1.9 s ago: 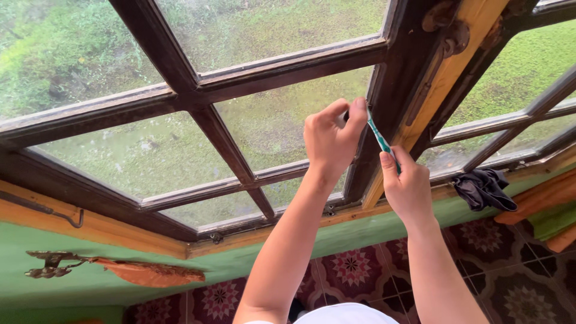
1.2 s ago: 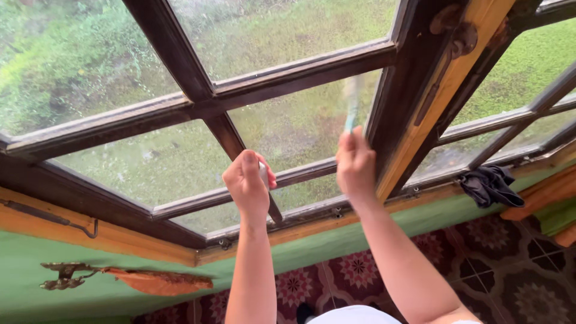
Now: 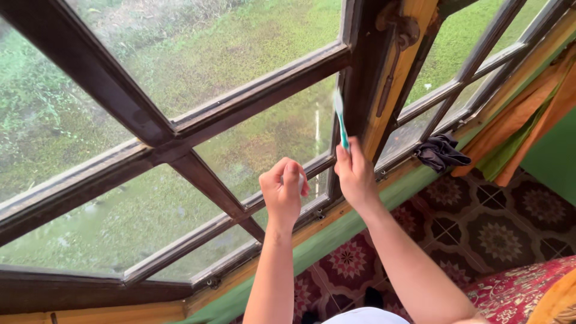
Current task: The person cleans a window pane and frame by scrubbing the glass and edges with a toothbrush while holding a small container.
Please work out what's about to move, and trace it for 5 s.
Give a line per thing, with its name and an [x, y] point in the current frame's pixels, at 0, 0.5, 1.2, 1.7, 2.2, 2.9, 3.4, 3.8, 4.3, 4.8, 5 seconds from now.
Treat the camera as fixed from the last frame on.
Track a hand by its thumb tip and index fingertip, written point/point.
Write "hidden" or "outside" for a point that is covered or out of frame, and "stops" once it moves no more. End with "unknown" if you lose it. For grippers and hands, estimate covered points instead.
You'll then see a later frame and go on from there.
teal and white toothbrush: [342, 128] [312, 138] [325, 128] [301, 138] [381, 75] [275, 115] [272, 126] [278, 142] [312, 132] [252, 166] [260, 189]
small white container: [301, 182] [277, 198] [255, 207] [267, 205] [280, 199] [256, 208] [239, 226] [238, 235] [248, 237] [249, 236] [245, 238]
left hand: [293, 161]/[303, 178] [270, 179]/[282, 194] [238, 189]/[258, 196] [252, 188]/[270, 195] [270, 182]/[283, 193] [239, 193]/[259, 198] [220, 212]/[243, 217] [218, 222]/[242, 223] [227, 221]/[249, 225] [230, 220]/[252, 226] [226, 222]/[247, 227]
right hand: [339, 145]/[340, 151] [309, 151]/[299, 166] [333, 137]/[325, 149] [305, 155]/[298, 155] [392, 71]/[398, 69] [293, 107]/[298, 105] [277, 136]/[282, 124] [283, 159]/[283, 161] [313, 147]/[315, 153] [260, 173]/[264, 177] [265, 196]/[269, 195]

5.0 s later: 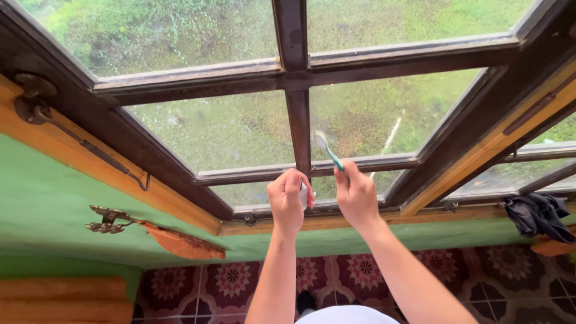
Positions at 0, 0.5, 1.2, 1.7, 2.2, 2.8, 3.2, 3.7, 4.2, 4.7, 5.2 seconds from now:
teal and white toothbrush: [335, 160] [322, 166] [321, 141] [323, 127] [328, 136] [331, 158] [351, 148] [340, 142] [328, 147] [328, 163] [321, 176]
small white container: [303, 194] [297, 194] [296, 197] [330, 180] [351, 188] [310, 192] [312, 200] [312, 204] [298, 204] [296, 209] [296, 210]
left hand: [295, 172]/[309, 187] [289, 172]/[302, 187] [283, 175]/[299, 189] [315, 165]/[330, 176] [334, 175]/[350, 183] [298, 172]/[312, 186] [305, 177]/[316, 193] [309, 184]/[319, 199] [292, 182]/[306, 197] stops
right hand: [336, 168]/[340, 168] [319, 177]/[320, 183] [323, 158]/[314, 172] [328, 147]/[327, 155] [333, 152]/[333, 160] [332, 164]/[331, 173] [344, 158]/[340, 167] [338, 159]/[333, 174] [325, 158]/[327, 171] [322, 171]/[321, 184] [317, 186]/[316, 197]

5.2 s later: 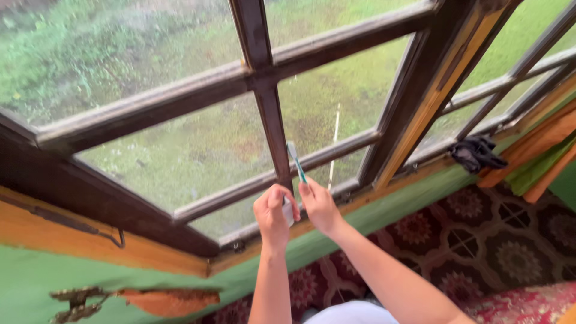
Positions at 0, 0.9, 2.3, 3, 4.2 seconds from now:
teal and white toothbrush: [300, 170] [294, 143] [309, 155] [328, 157] [318, 164]
small white container: [288, 211] [281, 212] [278, 218] [307, 204] [323, 210]
left hand: [277, 188]/[291, 199] [269, 192]/[285, 204] [263, 197]/[279, 207] [292, 185]/[307, 196] [311, 194]/[323, 206]
right hand: [300, 181]/[300, 193] [297, 156]/[298, 173] [309, 166]/[310, 179] [330, 167]/[327, 171] [324, 167]/[336, 170]

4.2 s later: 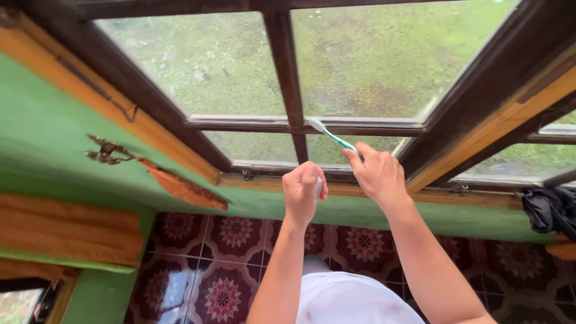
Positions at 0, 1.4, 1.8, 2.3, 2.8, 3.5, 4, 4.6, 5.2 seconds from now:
teal and white toothbrush: [342, 142] [355, 149] [365, 144] [354, 128] [429, 124] [392, 114] [424, 115] [392, 120] [350, 128]
small white container: [319, 186] [314, 160] [302, 158] [294, 161] stops
left hand: [313, 166]/[322, 183] [317, 139]/[323, 160] [307, 136]/[314, 159] [299, 137]/[308, 161] [302, 138]/[309, 163] [304, 136]/[310, 152] [303, 134]/[310, 156] [303, 135]/[311, 157] [298, 135]/[307, 157]
right hand: [344, 148]/[358, 157] [351, 159]/[338, 171] [354, 155]/[342, 158] [345, 141]/[336, 142] [399, 137]/[385, 141] [375, 125]/[363, 134] [398, 127]/[385, 134] [370, 135]/[362, 138] [337, 139]/[332, 140]

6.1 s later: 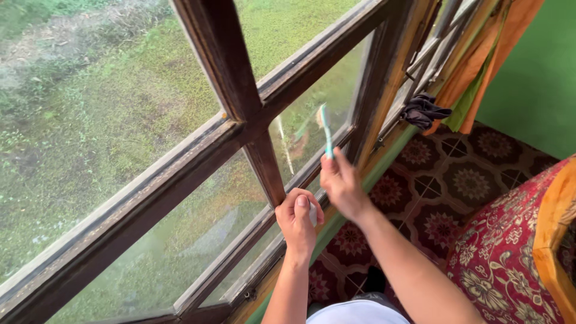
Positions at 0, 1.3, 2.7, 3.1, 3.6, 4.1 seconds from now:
teal and white toothbrush: [328, 140] [364, 90] [332, 103] [336, 109] [336, 98] [309, 135]
small white container: [312, 213] [315, 214] [335, 193] [324, 222] [320, 210] [305, 213]
left hand: [301, 194]/[315, 203] [305, 196]/[318, 205] [318, 180]/[328, 182] [303, 211]/[317, 212] [303, 197]/[315, 201] [294, 197]/[305, 205]
right hand: [328, 155]/[322, 164] [358, 111]/[354, 123] [339, 117]/[340, 124] [340, 126]/[339, 135] [339, 114]/[338, 126] [312, 151]/[311, 155]

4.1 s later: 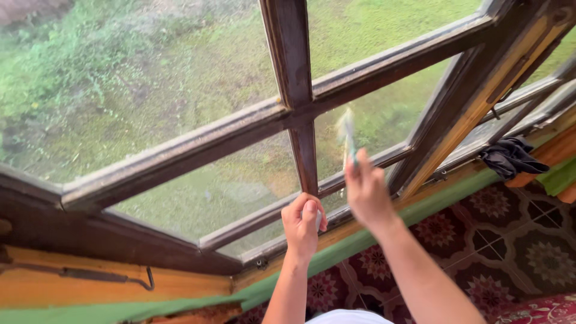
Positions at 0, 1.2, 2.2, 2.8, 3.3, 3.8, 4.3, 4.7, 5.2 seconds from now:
teal and white toothbrush: [352, 146] [342, 150] [343, 137] [381, 141] [384, 160] [373, 154] [374, 146] [393, 131] [373, 138]
small white container: [318, 219] [314, 198] [316, 196] [327, 234] [323, 240] [342, 234] [342, 231] [320, 230] [314, 222]
left hand: [313, 200]/[321, 212] [307, 178]/[318, 186] [300, 177]/[316, 184] [311, 211]/[326, 217] [306, 219]/[321, 228] [326, 217]/[341, 227] [331, 212]/[342, 226] [310, 210]/[323, 223] [305, 203]/[318, 214]
right hand: [348, 162]/[347, 166] [346, 163]/[350, 164] [353, 151]/[357, 158] [378, 154]/[374, 161] [379, 173]/[378, 180] [370, 169]/[369, 176] [370, 158]/[366, 170] [390, 148]/[379, 162] [368, 152]/[357, 168]

